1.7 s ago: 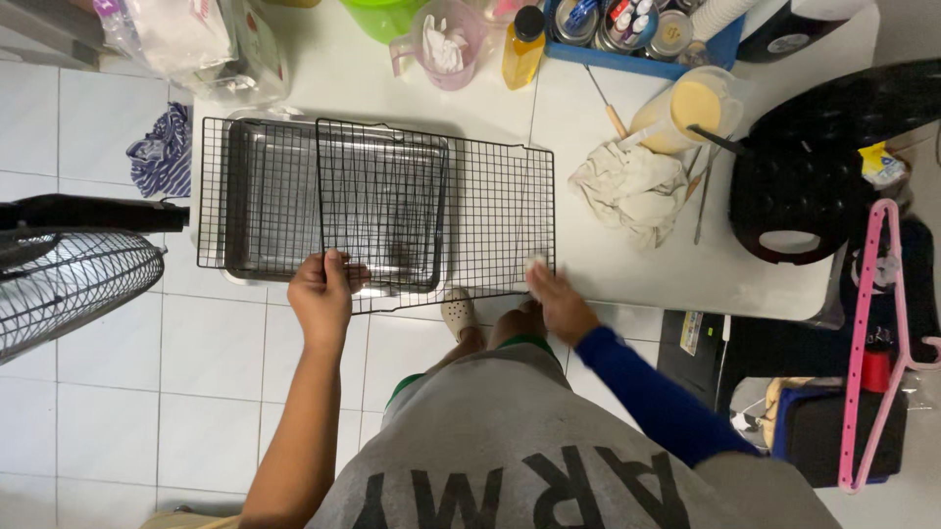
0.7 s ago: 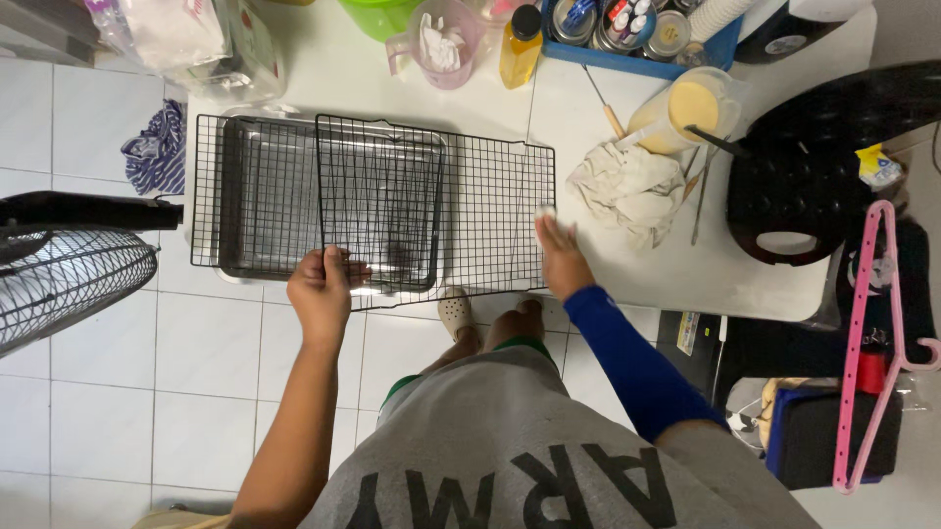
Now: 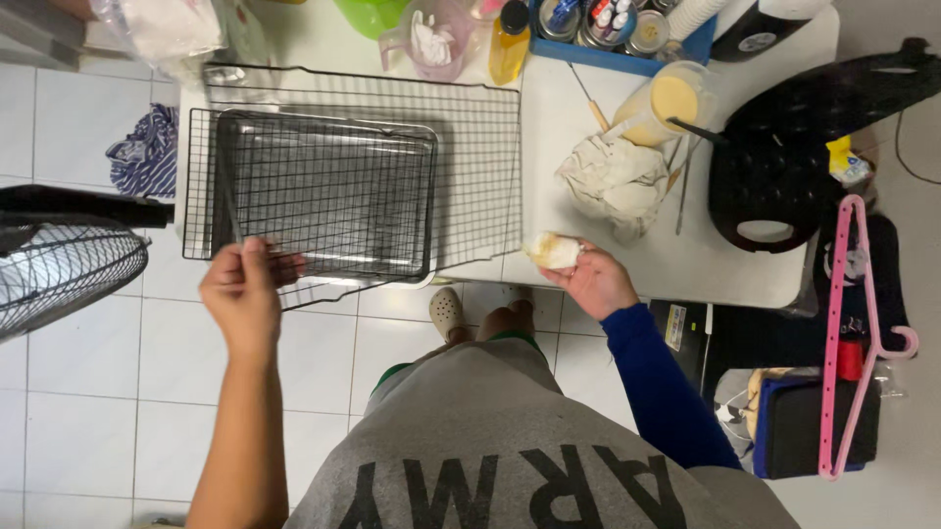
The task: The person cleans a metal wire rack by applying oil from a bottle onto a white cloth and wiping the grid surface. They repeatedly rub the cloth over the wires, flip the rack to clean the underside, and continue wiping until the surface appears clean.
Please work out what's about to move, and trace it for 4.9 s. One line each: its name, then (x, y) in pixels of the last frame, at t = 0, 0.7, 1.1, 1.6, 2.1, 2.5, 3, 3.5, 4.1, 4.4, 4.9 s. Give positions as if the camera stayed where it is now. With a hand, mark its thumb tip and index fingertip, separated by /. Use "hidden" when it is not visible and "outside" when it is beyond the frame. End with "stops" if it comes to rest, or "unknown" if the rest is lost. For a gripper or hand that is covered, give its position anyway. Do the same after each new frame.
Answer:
black wire cooling rack: (375, 179) (186, 155) (182, 171) (179, 182) (183, 194) (158, 203) (138, 199) (149, 211) (152, 232) (149, 251) (139, 242)
small stained white wipe: (553, 250) (515, 207) (506, 162) hidden hidden hidden hidden hidden hidden (451, 254) (455, 246)
left hand: (252, 241)/(271, 249) (90, 319)/(129, 320) (93, 326)/(133, 328) (95, 327)/(136, 331) (102, 328)/(139, 330) (80, 354)/(125, 357) (74, 356)/(115, 357) (82, 363)/(119, 362) (103, 367)/(138, 365) (108, 374)/(139, 371) (94, 372)/(132, 372)
right hand: (580, 257)/(558, 237) (514, 217)/(513, 211) (515, 173)/(504, 166) (477, 263)/(464, 259) (494, 185)/(484, 182) (479, 173)/(470, 171) (480, 229)/(463, 225) (478, 121)/(472, 115) (456, 235)/(450, 243) (471, 264)/(459, 257) (474, 240)/(468, 230)

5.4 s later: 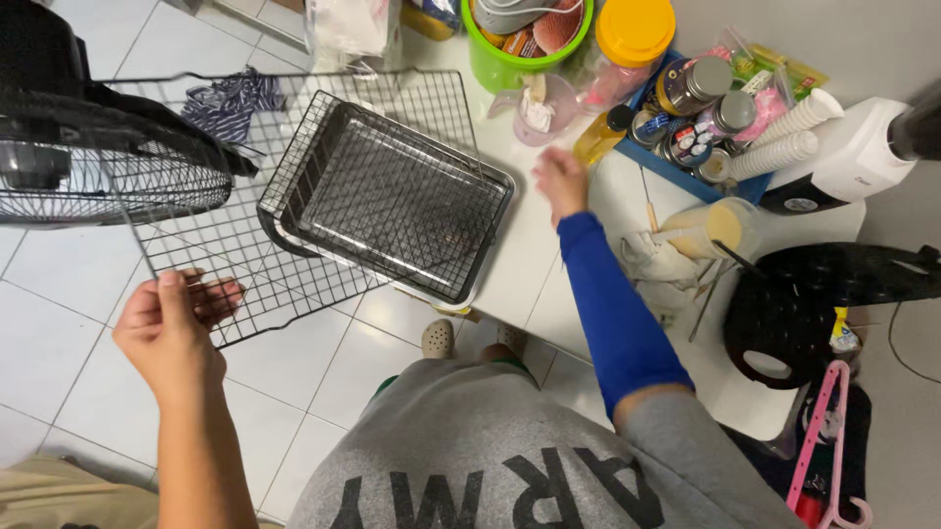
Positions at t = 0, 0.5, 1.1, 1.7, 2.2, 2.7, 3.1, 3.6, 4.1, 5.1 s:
black wire cooling rack: (301, 198) (401, 224) (422, 203) (389, 191) (389, 200) (401, 202) (387, 183) stops
crumpled white cloth: (662, 272) (662, 272) (662, 272) (662, 272) (662, 272) (662, 272) (659, 269) (712, 322) (834, 290) outside
left hand: (169, 269)/(194, 279) (278, 216)/(285, 226) (254, 137)/(297, 125) (274, 162)/(258, 146) (289, 168)/(262, 163) (309, 170)/(282, 152) (424, 192)/(472, 194) (612, 255)/(623, 267) (673, 254)/(662, 248) (857, 378)/(869, 360)
right hand: (543, 157)/(544, 149) (522, 276)/(518, 285) (584, 239)/(579, 220) (484, 249)/(496, 243) (459, 241)/(482, 234) (491, 270)/(504, 252) (634, 300)/(668, 276) (639, 320)/(627, 300) (699, 293)/(687, 255) (824, 355)/(789, 339)

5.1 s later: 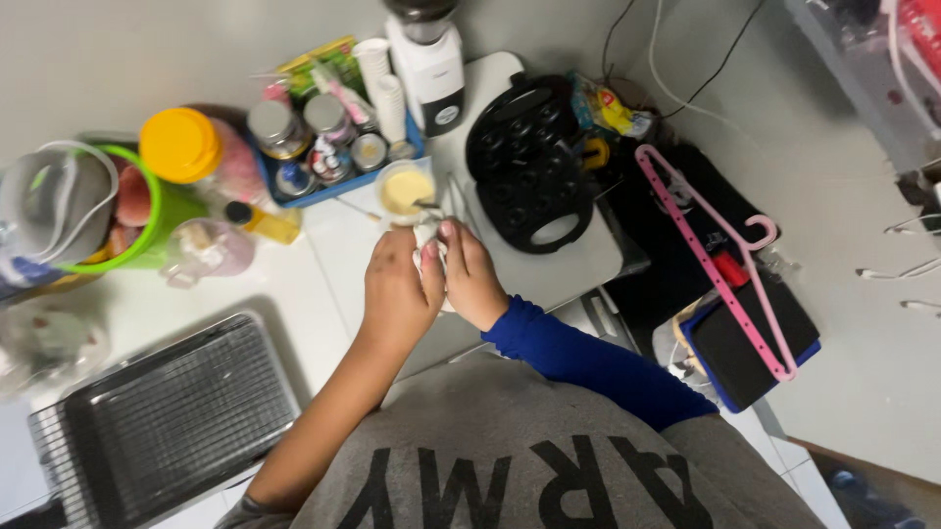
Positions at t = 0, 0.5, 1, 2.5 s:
crumpled white cloth: (429, 247) (520, 138) (592, 176) (608, 133)
black power cord with plug: hidden hidden (580, 160) (615, 10)
left hand: (431, 244)/(427, 224) (514, 168)/(501, 136) (558, 170)/(564, 185) (631, 101)/(618, 121)
right hand: (447, 228)/(433, 236) (541, 153)/(522, 137) (598, 150)/(589, 158) outside/(608, 7)

